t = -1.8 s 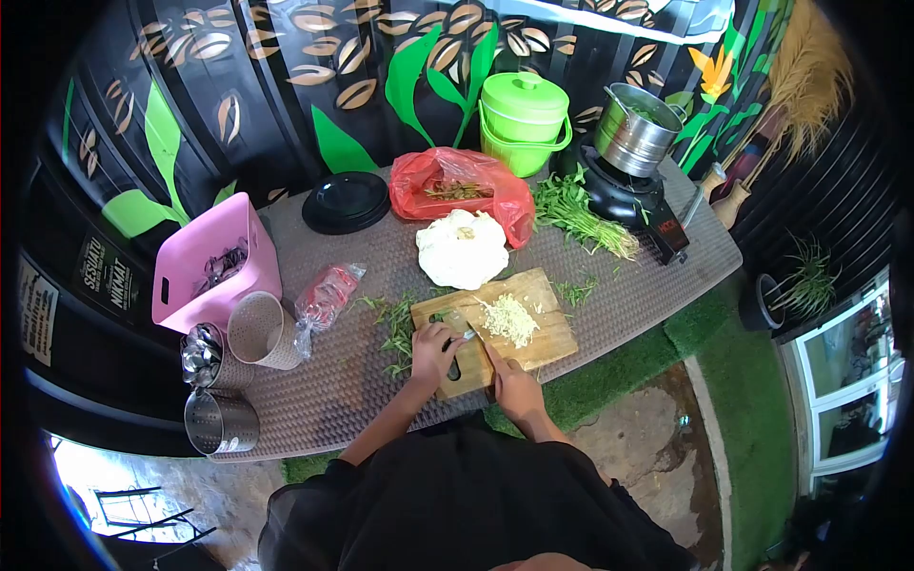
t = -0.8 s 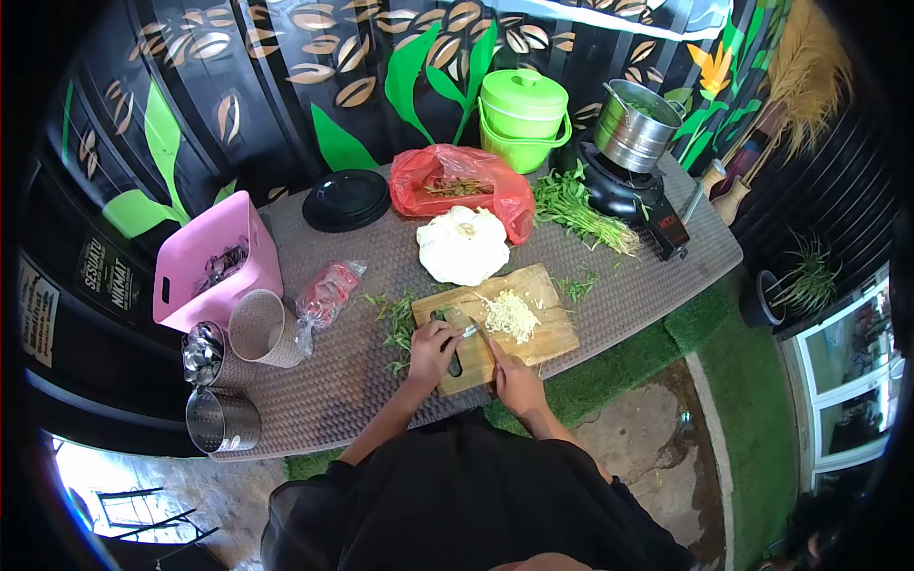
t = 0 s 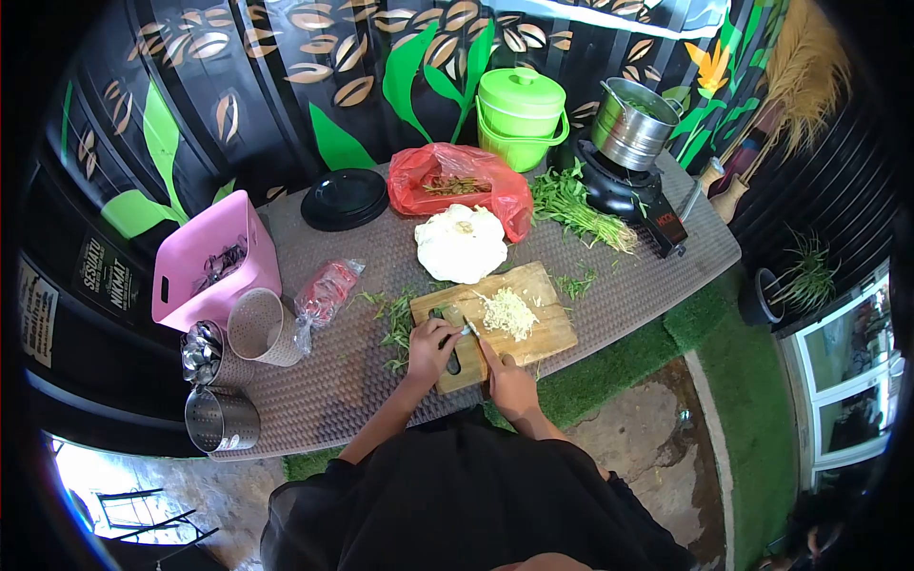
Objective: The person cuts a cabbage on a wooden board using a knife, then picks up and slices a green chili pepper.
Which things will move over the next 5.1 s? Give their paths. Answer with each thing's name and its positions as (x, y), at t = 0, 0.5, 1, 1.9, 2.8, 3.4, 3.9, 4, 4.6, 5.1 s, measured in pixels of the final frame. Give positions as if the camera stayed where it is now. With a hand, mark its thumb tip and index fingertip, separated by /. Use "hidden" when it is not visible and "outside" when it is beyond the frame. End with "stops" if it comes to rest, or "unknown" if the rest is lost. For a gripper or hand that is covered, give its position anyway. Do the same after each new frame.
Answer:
kitchen knife: (478, 337) (490, 340) (493, 340) (488, 336) (496, 329) (486, 335) (483, 333) (487, 335) (481, 337) (491, 337)
right hand: (493, 372)/(484, 341) (504, 370)/(498, 340) (506, 372)/(498, 342) (502, 370)/(495, 337) (510, 362)/(504, 330) (501, 371)/(494, 340) (497, 366)/(490, 336) (501, 367)/(496, 336) (496, 372)/(488, 342) (503, 371)/(498, 341)

